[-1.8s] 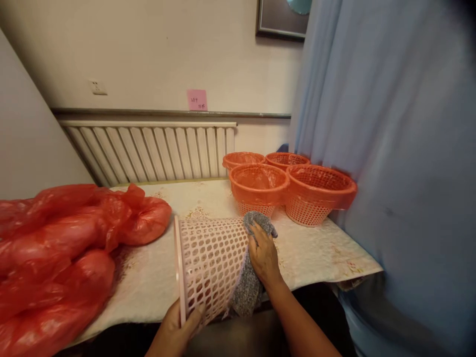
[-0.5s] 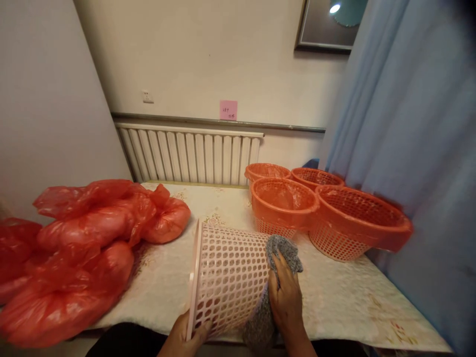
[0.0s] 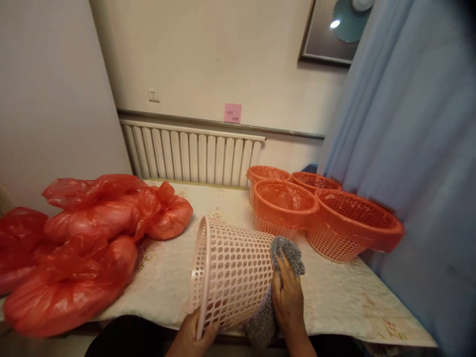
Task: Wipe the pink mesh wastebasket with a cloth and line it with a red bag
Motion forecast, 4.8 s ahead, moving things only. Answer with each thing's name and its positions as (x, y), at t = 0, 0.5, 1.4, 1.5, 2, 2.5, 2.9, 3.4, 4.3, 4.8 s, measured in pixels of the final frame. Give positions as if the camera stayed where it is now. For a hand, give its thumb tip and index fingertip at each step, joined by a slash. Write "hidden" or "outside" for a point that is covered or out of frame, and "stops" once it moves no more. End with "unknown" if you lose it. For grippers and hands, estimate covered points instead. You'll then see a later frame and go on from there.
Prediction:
gray cloth: (275, 286) (254, 276) (272, 280) (273, 282) (274, 282) (229, 272) (248, 290) (278, 296) (225, 276) (264, 283)
left hand: (223, 319)/(227, 305) (222, 310)/(228, 303) (219, 310)/(226, 303) (218, 309)/(225, 301) (218, 295)/(224, 286) (218, 315)/(227, 303) (215, 330)/(226, 315) (215, 313)/(220, 299) (212, 318)/(218, 305) (213, 322)/(219, 317)
right hand: (277, 273)/(275, 255) (239, 302)/(232, 276) (276, 257)/(274, 241) (279, 260)/(277, 244) (260, 301)/(261, 276) (217, 297)/(203, 272) (248, 259)/(242, 243) (284, 271)/(284, 256) (215, 280)/(205, 256) (268, 251)/(262, 238)

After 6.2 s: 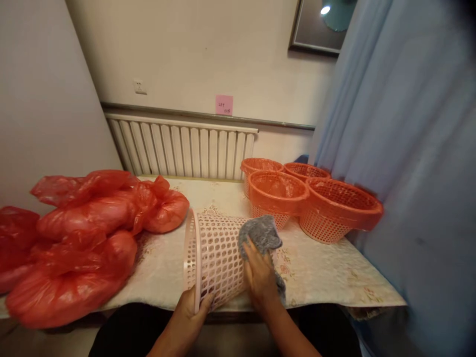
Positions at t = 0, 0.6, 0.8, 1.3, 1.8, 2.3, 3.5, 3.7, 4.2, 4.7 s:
pink mesh wastebasket: (225, 259) (224, 261) (221, 263) (225, 260) (232, 250) (239, 250) (232, 256) (231, 257) (234, 252) (228, 260)
gray cloth: (261, 248) (227, 273) (241, 275) (262, 270) (266, 254) (231, 253) (278, 268) (275, 254) (232, 259) (253, 267)
left hand: (214, 291)/(221, 285) (212, 304)/(220, 292) (210, 309)/(219, 298) (211, 268)/(213, 257) (215, 263)/(219, 257) (219, 274)/(221, 267) unknown
right hand: (249, 263)/(241, 245) (224, 255)/(213, 237) (241, 242)/(234, 227) (268, 245)/(266, 230) (258, 267)/(253, 249) (225, 251)/(216, 232) (276, 247)/(275, 232) (265, 241)/(259, 228) (214, 281)/(204, 258) (252, 236)/(245, 224)

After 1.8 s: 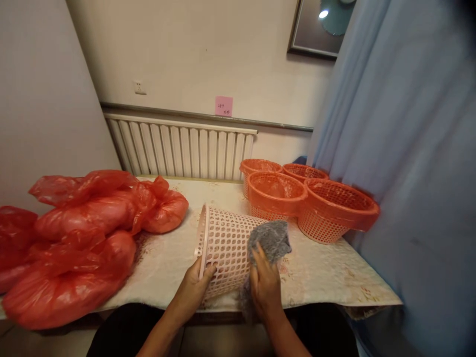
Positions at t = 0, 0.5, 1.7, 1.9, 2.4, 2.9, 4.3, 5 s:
pink mesh wastebasket: (232, 250) (239, 249) (232, 256) (231, 257) (234, 252) (227, 260) (236, 255) (231, 257)
gray cloth: (266, 254) (231, 252) (277, 268) (274, 254) (231, 258) (252, 267) (233, 262) (269, 266)
left hand: (215, 263)/(219, 257) (218, 273)/(221, 267) unknown
right hand: (257, 267)/(252, 249) (225, 250)/(216, 231) (275, 247)/(274, 232) (264, 241)/(258, 229) (214, 280)/(204, 257) (251, 236)/(244, 224) (214, 274)/(205, 250) (271, 240)/(269, 227)

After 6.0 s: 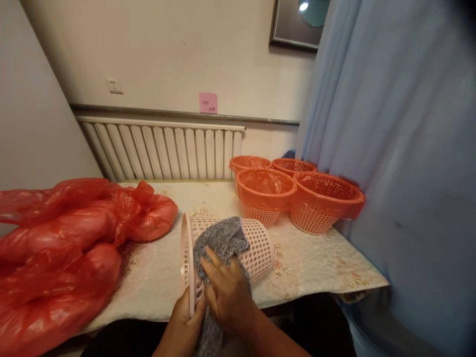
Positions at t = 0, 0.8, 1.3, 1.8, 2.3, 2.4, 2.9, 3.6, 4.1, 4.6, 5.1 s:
pink mesh wastebasket: (225, 258) (222, 261) (221, 264) (220, 263) (225, 263) (225, 263) (222, 263) (228, 273) (206, 271) (187, 269) (213, 264)
gray cloth: (221, 264) (229, 274) (222, 280) (224, 267) (226, 263) (223, 263) (220, 273) (230, 266) (219, 254) (217, 248) (259, 265)
left hand: (208, 293)/(212, 278) (216, 308)/(225, 292) (223, 327)/(231, 308) (222, 305)/(224, 261) (220, 306)/(225, 269) (218, 317)/(228, 279) (224, 332)/(234, 301) (217, 287)/(223, 264) (236, 315)/(231, 285) (221, 306)/(225, 284) (174, 264)/(180, 258)
right hand: (210, 284)/(200, 260) (217, 321)/(207, 299) (209, 253)/(195, 238) (218, 274)/(205, 255) (219, 296)/(204, 277) (214, 280)/(200, 260) (211, 260)/(199, 242) (222, 298)/(207, 278) (217, 269)/(196, 256) (216, 277)/(202, 261) (260, 265)/(255, 255)

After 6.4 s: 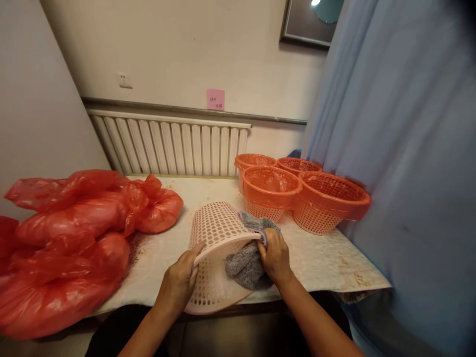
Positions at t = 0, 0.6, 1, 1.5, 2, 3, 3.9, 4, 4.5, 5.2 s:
gray cloth: (251, 253) (254, 252) (225, 233) (245, 250) (244, 271) (245, 265) (241, 242) (243, 243) (243, 275) (239, 289)
left hand: (194, 265)/(202, 244) (178, 277)/(179, 262) (188, 261)/(202, 239) (182, 270)/(195, 248) (173, 283)/(175, 260) (179, 279)/(191, 255) (191, 268)/(203, 246) (191, 269)/(202, 247) (186, 276)/(195, 252) (180, 281)/(185, 255)
right hand: (260, 240)/(260, 233) (257, 235)/(256, 233) (227, 234)/(223, 232) (254, 236)/(254, 230) (260, 246)/(260, 243) (259, 246)/(260, 240) (242, 231)/(239, 226) (248, 232)/(245, 225) (262, 253)/(262, 247) (257, 271)/(257, 266)

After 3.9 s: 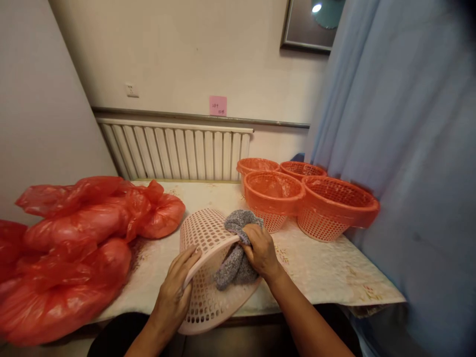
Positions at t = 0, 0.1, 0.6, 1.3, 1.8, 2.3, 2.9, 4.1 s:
pink mesh wastebasket: (214, 268) (214, 268) (217, 264) (218, 261) (217, 259) (214, 262) (219, 254) (215, 253)
gray cloth: (240, 250) (242, 252) (244, 285) (240, 299) (240, 301) (240, 298) (255, 237) (255, 255)
left hand: (189, 277)/(201, 254) (189, 278)/(200, 255) (184, 285)/(193, 260) (178, 290)/(183, 263) (176, 290)/(179, 265) (175, 294)/(178, 269) (185, 280)/(175, 258) (180, 272)/(178, 252)
right hand: (242, 239)/(239, 233) (248, 239)/(245, 232) (263, 261)/(264, 255) (259, 280)/(259, 274) (258, 282)/(259, 278) (259, 277)/(257, 275) (255, 234)/(253, 228) (259, 235)/(258, 232)

